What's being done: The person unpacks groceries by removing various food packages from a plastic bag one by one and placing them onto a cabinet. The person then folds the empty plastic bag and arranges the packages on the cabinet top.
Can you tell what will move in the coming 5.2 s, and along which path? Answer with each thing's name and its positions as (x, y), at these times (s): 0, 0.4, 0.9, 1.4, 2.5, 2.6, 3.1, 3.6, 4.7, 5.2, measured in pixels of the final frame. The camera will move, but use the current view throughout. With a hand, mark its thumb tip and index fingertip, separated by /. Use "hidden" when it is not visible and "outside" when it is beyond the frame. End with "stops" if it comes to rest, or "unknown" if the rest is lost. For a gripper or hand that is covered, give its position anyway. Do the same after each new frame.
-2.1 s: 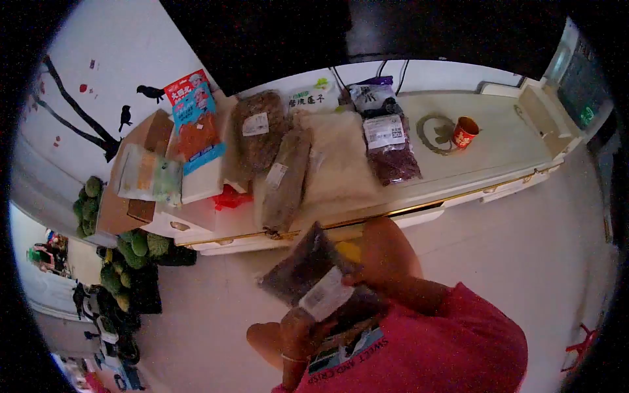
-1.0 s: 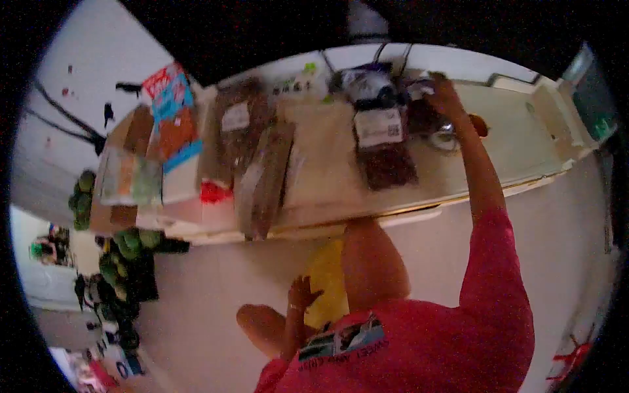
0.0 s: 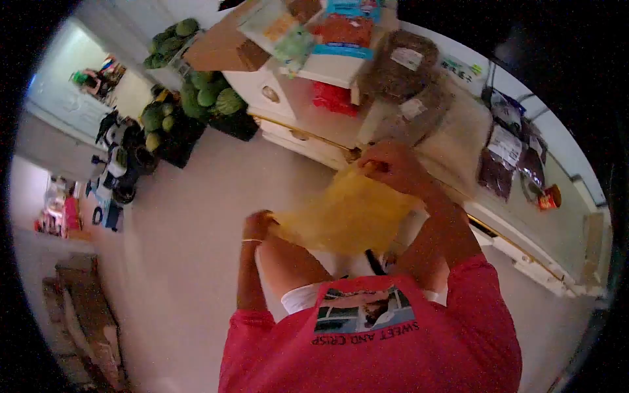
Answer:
yellow plastic bag: (346, 214) (275, 182) (250, 202) (264, 196) (292, 254) (290, 251) (296, 252) (278, 258) (295, 262) (218, 227)
left hand: (275, 223)/(272, 219) (198, 215)/(200, 210) (302, 275)/(298, 253) (173, 180)/(172, 172) (243, 275)/(232, 273) (266, 243)/(246, 233) (324, 262)/(306, 247) (277, 303)/(284, 301) (269, 265)/(264, 265) (202, 271)/(198, 269)
right hand: (365, 170)/(363, 162) (315, 137)/(314, 116) (305, 250)/(296, 229) (317, 151)/(313, 127) (366, 243)/(360, 227) (353, 263)/(343, 250) (339, 230)/(333, 213) (278, 299)/(266, 287) (307, 250)/(308, 237) (257, 217)/(236, 213)

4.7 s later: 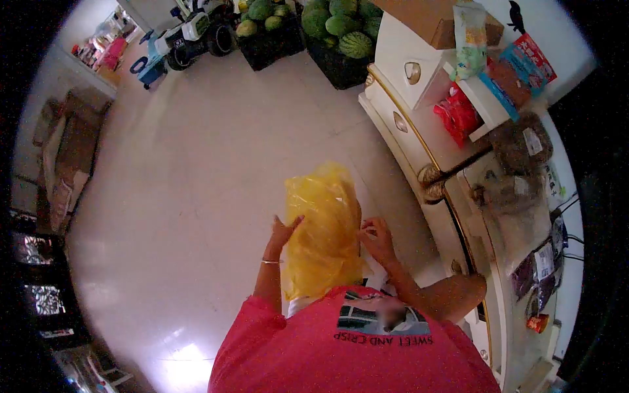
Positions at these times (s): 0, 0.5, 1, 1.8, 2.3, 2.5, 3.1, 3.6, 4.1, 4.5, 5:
yellow plastic bag: (322, 231) (304, 156) (328, 231) (333, 228) (329, 238) (340, 246) (366, 242) (376, 246) (409, 213) (425, 202) (409, 111)
small white cabinet door with gold handle: (407, 70) (407, 70) (407, 70) (407, 70) (407, 70) (407, 70) (407, 70) (407, 70) (407, 70) (409, 64) (392, 63)
left hand: (298, 218)/(291, 214) (256, 193)/(253, 188) (295, 259)/(295, 259) (326, 242)/(326, 208) (315, 238)/(313, 222) (324, 243)/(326, 235) (362, 236)/(358, 205) (376, 249)/(390, 241) (407, 197)/(415, 185) (421, 89)/(410, 71) (401, 94)/(389, 81)
right hand: (357, 232)/(364, 221) (371, 180)/(360, 162) (361, 273)/(360, 252) (348, 250)/(350, 216) (364, 237)/(361, 224) (381, 220)/(382, 211) (366, 248)/(374, 219) (393, 239)/(383, 224) (420, 228)/(420, 217) (437, 218)/(436, 207) (423, 129)/(421, 119)

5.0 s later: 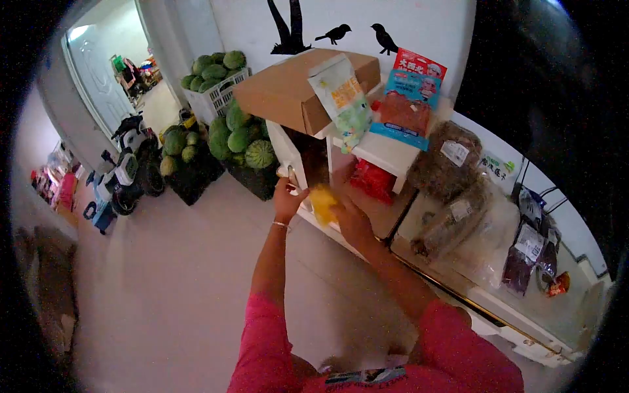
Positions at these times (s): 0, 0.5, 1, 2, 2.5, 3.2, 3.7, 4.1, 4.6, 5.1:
small white cabinet door with gold handle: (288, 165) (282, 167) (308, 159) stops
long narrow clear package of brown dried food: (454, 218) (454, 218) (454, 218) (493, 257) (564, 315) (567, 305) stops
left hand: (309, 190)/(294, 183) (299, 195)/(286, 186) (326, 178)/(310, 164) (504, 296)/(500, 259) (491, 270)/(495, 245) (469, 254)/(465, 231) (461, 249)/(459, 233) (449, 252)/(448, 242) (423, 300)/(420, 295) (432, 291)/(430, 291)
right hand: (339, 216)/(333, 208) (302, 164)/(302, 159) (390, 335)/(387, 326) (477, 293)/(483, 272) (569, 312)/(566, 314) (563, 263)/(570, 251) (495, 276)/(500, 265) (489, 271)/(497, 250) (480, 268)/(498, 246) (481, 269)/(498, 248)

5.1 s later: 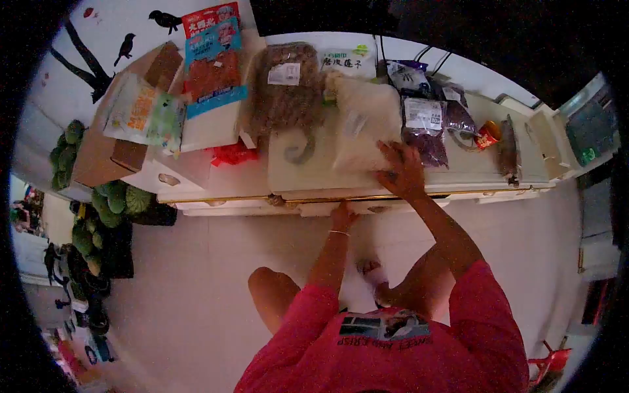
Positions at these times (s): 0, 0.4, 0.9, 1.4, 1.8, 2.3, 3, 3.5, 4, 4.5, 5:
large clear bag of white grains: (366, 126) (370, 122) (383, 123) (383, 123) (383, 123) (383, 123) (383, 123) (367, 135) (307, 66) (304, 87) (281, 81)
clear bag of brown nuts with white label: (287, 86) (287, 86) (283, 88) (287, 111) (245, 67) (252, 63) (244, 43) stops
white and green lotus seed pouch: (346, 64) (346, 64) (346, 64) (346, 64) (346, 64) (339, 68) (279, 76) (277, 86) hidden hidden hidden
clear bag of red beans with large QR label: (424, 131) (424, 131) (424, 131) (424, 131) (424, 131) (424, 131) (424, 131) (424, 131) (424, 131) (426, 132) (327, 96)
left hand: (356, 202)/(355, 202) (340, 221)/(344, 228) (308, 166)/(294, 156) (289, 137)/(268, 124) (265, 86)/(231, 83) (285, 102)/(272, 79) (298, 99)/(275, 100) (346, 136)/(327, 131) (331, 87)/(307, 86) (312, 93)/(290, 92) (303, 100)/(281, 95)
right hand: (376, 173)/(382, 144) (373, 166)/(379, 141) (283, 88)/(300, 77) (310, 105)/(308, 87) (340, 77)/(356, 61) (344, 64)/(347, 60) (357, 105)/(365, 78) (374, 124)/(396, 109) (337, 69)/(336, 50) (411, 145)/(445, 117) (345, 126)/(353, 81)

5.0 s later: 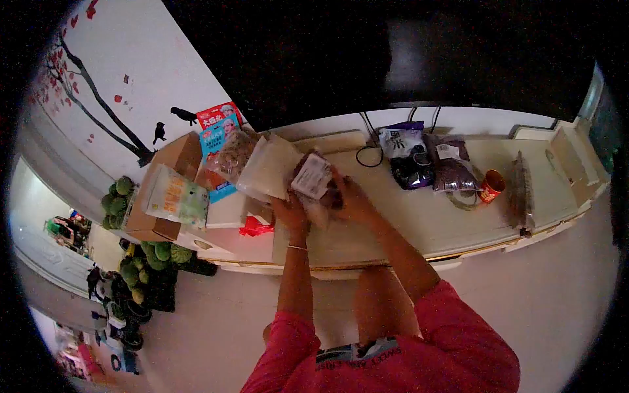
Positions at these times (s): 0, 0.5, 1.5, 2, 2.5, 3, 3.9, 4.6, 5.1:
clear bag of dark beans with small barcode label: (452, 165) (452, 165) (452, 165) (452, 165) (433, 168) (368, 184) (374, 177) stops
long narrow clear package of brown dried food: (522, 193) (522, 193) (522, 193) (522, 193) (522, 193) (522, 193) (521, 189) (426, 177) (420, 178)
clear bag of red beans with large QR label: (316, 181) (312, 175) (311, 176) (297, 171) stops
purple and white black rice pouch: (407, 154) (407, 154) (372, 156) (335, 179) (341, 177) (326, 168) (327, 176) stops
left hand: (292, 189)/(276, 186) (334, 204)/(326, 188) (330, 196)/(327, 174) (333, 200)/(343, 186) (327, 198)/(340, 181) (343, 204)/(345, 174) (390, 211)/(407, 196) (372, 221)/(382, 203) (357, 240)/(356, 219)
right hand: (331, 208)/(334, 167) (322, 198)/(319, 167) (389, 169)/(388, 160) (408, 169)/(423, 147) (449, 174)/(453, 158) (387, 200)/(389, 169) (520, 204)/(533, 201) (425, 201)/(443, 173) (447, 193)/(471, 176)

